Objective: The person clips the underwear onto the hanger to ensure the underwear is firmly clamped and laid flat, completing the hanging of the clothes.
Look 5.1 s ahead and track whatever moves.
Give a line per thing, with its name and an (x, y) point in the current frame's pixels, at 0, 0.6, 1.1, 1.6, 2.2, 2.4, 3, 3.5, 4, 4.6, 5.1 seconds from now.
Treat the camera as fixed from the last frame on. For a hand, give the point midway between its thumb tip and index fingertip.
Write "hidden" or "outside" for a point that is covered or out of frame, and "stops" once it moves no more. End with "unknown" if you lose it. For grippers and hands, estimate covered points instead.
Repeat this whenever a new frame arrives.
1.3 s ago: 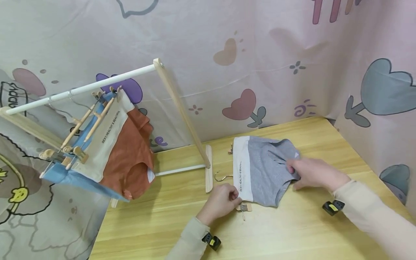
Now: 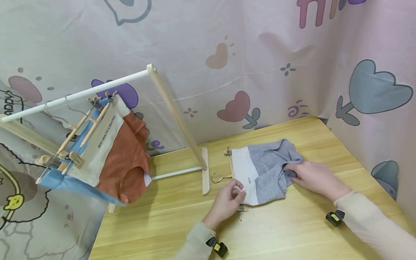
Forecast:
gray underwear with white waistband: (266, 172) (284, 187) (286, 194) (285, 195) (286, 196) (286, 196) (285, 190) (283, 190) (284, 190) (283, 192) (282, 193)
left hand: (242, 195) (248, 203) (251, 215) (245, 215) (245, 218) (245, 218) (248, 217) (251, 228) (250, 221) (250, 225) (252, 230)
right hand: (286, 177) (324, 211) (268, 170) (262, 161) (267, 163) (267, 162) (267, 147) (258, 144) (249, 158) (247, 156) (241, 145)

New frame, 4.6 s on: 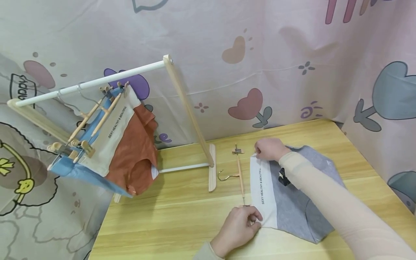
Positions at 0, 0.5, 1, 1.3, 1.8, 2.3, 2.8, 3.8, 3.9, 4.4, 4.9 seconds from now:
gray underwear with white waistband: (294, 195) (293, 197) (294, 197) (294, 198) (290, 197) (291, 196) (293, 192) (298, 188) (297, 187) (295, 187) (293, 184)
left hand: (258, 226) (260, 232) (261, 232) (260, 232) (261, 234) (259, 239) (255, 235) (265, 213) (264, 213) (263, 215) (260, 226)
right hand: (257, 155) (251, 144) (254, 162) (252, 161) (245, 154) (268, 152) (279, 156) (309, 168) (300, 164) (279, 156) (257, 163)

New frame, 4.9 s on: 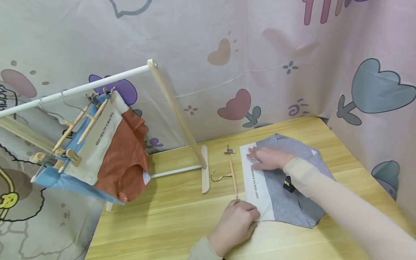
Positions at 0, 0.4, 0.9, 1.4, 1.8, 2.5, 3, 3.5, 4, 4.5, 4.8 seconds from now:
left hand: (253, 223) (251, 220) (250, 211) (247, 213) (232, 207) (231, 213) stops
right hand: (248, 162) (243, 162) (290, 224) (301, 230) (277, 218) (238, 163) (235, 160) (234, 161) (251, 213) (249, 220) (249, 220)

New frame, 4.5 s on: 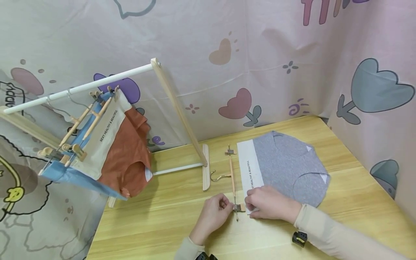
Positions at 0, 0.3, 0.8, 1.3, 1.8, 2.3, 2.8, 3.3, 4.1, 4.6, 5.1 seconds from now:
left hand: (228, 210) (229, 210) (230, 213) (230, 210) (230, 213) (230, 214) (229, 212) (229, 210) (233, 208) (236, 208) (237, 210)

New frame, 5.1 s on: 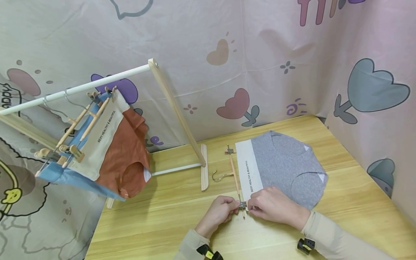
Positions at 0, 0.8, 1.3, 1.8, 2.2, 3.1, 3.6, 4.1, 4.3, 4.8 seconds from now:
left hand: (236, 210) (234, 212) (222, 170) (221, 153) (223, 153) (224, 154) (223, 152) stops
right hand: (248, 215) (246, 205) (241, 163) (235, 146) (234, 146) (233, 143) (233, 142) (233, 140) stops

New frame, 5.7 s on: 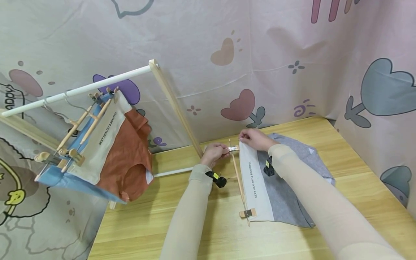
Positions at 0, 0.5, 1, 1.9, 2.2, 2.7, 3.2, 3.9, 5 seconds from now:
right hand: (237, 140) (237, 140) (236, 140) (237, 138) (236, 139) (236, 140) (235, 140) (235, 140) (236, 161)

